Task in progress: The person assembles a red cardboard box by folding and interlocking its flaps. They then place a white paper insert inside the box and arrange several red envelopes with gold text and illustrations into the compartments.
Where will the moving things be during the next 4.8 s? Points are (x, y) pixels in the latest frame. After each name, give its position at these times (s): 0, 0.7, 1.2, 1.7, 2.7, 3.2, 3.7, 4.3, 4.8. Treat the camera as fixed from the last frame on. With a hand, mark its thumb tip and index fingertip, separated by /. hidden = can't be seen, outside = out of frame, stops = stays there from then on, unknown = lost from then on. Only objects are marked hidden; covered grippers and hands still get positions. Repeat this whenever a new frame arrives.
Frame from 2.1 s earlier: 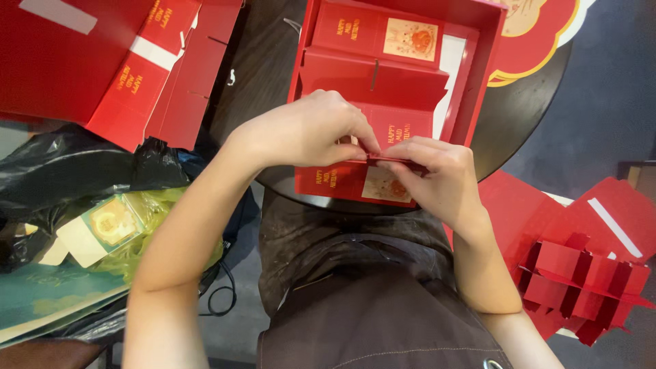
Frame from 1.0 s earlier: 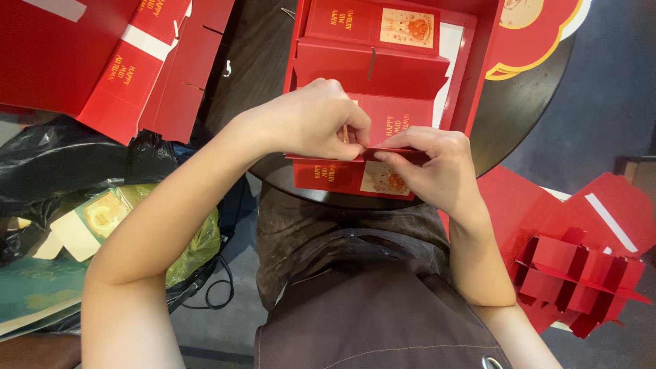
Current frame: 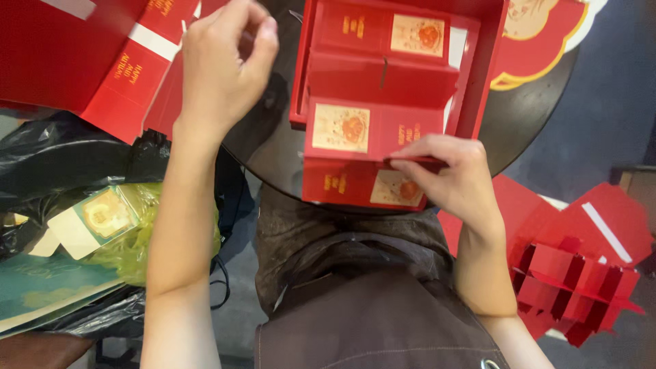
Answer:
red printed folding insert: (380, 106) (394, 144) (396, 144) (395, 150) (297, 121) (386, 130) (433, 122) (412, 118) (422, 111)
red cardboard box tray: (398, 59) (398, 59) (398, 59) (398, 59) (398, 59) (398, 59) (398, 59) (398, 59) (427, 109)
left hand: (274, 33)/(269, 34) (349, 31)/(345, 24) (360, 12)/(357, 7) outside (270, 191)/(259, 183) (276, 179)/(226, 126) (360, 172)/(345, 136) (379, 127)/(369, 82) (390, 112)/(390, 82)
right hand: (399, 161)/(399, 152) (422, 204)/(420, 190) (422, 204)/(421, 190) (425, 203)/(426, 191) (425, 148)/(446, 119) (505, 169)/(539, 133) (455, 152)/(501, 110) (440, 129)/(462, 91) (450, 130)/(476, 90)

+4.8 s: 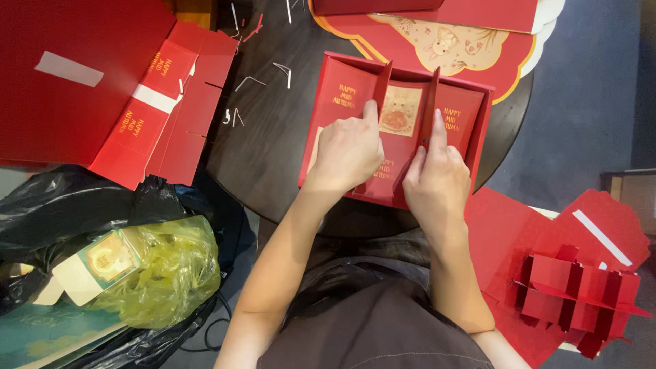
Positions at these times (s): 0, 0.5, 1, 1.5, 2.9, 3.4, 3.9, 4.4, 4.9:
red printed folding insert: (395, 135) (392, 136) (389, 138) (391, 136) (388, 147) (387, 145) (387, 145) (384, 147) (380, 145)
left hand: (366, 138)/(363, 111) (379, 143)/(363, 99) (367, 132)/(357, 106) (363, 116)/(359, 117) (375, 114)/(358, 79) (375, 112)/(361, 79) (372, 115)/(363, 93) (374, 123)/(362, 103) (358, 122)/(347, 92)
right hand: (422, 152)/(441, 114) (409, 155)/(434, 114) (414, 155)/(432, 115) (427, 121)/(436, 115) (428, 105)/(426, 118) (422, 106)/(429, 126) (421, 104)/(428, 123) (420, 102)/(427, 107) (416, 105)/(418, 98)

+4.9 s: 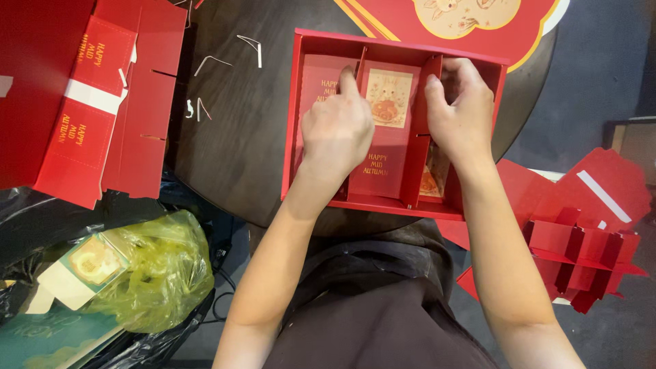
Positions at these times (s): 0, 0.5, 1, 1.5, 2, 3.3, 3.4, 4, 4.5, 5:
red printed folding insert: (385, 132) (381, 130) (376, 141) (381, 141) (377, 135) (355, 145) (353, 148) (351, 168) (348, 177) (349, 178)
red cardboard box tray: (393, 126) (390, 124) (389, 135) (391, 136) (389, 130) (356, 142) (353, 145) (348, 167) (347, 177) (347, 178)
left hand: (359, 104)/(343, 65) (364, 180)/(339, 178) (350, 183)/(337, 197) (349, 183)/(335, 202) (359, 191)/(335, 190) (297, 178)/(243, 165) (286, 174)/(243, 154) (280, 161)/(255, 116) (283, 167)/(261, 124) (287, 161)/(258, 119)
right hand: (431, 80)/(434, 68) (420, 177)/(432, 192) (396, 199)/(424, 210) (402, 199)/(425, 211) (401, 203)/(425, 189) (427, 110)/(407, 85) (429, 124)/(411, 94) (434, 142)/(431, 102) (422, 135)/(425, 94) (421, 138)/(425, 89)

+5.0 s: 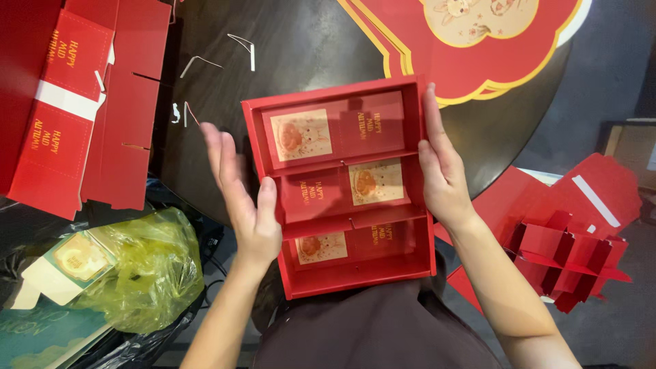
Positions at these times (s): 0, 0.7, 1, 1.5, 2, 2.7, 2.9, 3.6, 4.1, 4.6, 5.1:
red printed folding insert: (343, 188) (343, 183) (340, 181) (338, 180) (339, 180) (345, 176) (346, 174) (340, 202) (337, 199) (327, 225) (311, 255)
red cardboard box tray: (341, 188) (337, 180) (334, 180) (332, 178) (333, 174) (339, 170) (341, 168) (355, 193) (349, 193) (345, 218) (318, 227)
left hand: (275, 175)/(241, 130) (417, 132)/(417, 70) (414, 136)/(418, 80) (413, 128)/(411, 104) (419, 110)/(416, 94) (425, 101)/(402, 98) (426, 101)/(407, 95) (272, 214)/(253, 181) (275, 195)/(256, 152) (257, 230)/(239, 183) (199, 331)/(129, 246)
right hand: (423, 147)/(430, 93) (419, 181)/(420, 147) (415, 182)/(422, 149) (414, 180)/(420, 147) (417, 176)/(424, 144) (432, 239)/(437, 214) (435, 236)/(442, 212) (454, 171)/(466, 125) (436, 172)/(447, 126) (440, 185)/(461, 130) (409, 168)/(382, 86)

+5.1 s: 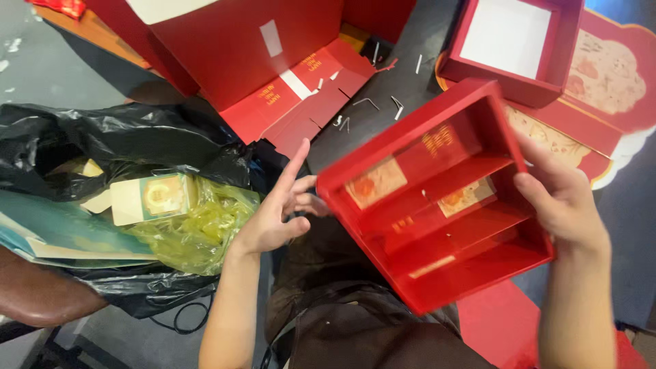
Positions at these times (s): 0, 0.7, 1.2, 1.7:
red printed folding insert: (430, 209) (449, 229) stops
red cardboard box tray: (439, 197) (457, 229) stops
red slotted divider strip: (323, 108) (320, 97) (337, 91) (354, 95)
left hand: (324, 227)/(316, 151) (301, 143)/(296, 116) (325, 138)/(323, 132) (338, 147)/(335, 132)
right hand: (514, 179)/(512, 136) (360, 112)/(369, 89) (343, 104)/(340, 105) (360, 114)/(351, 112)

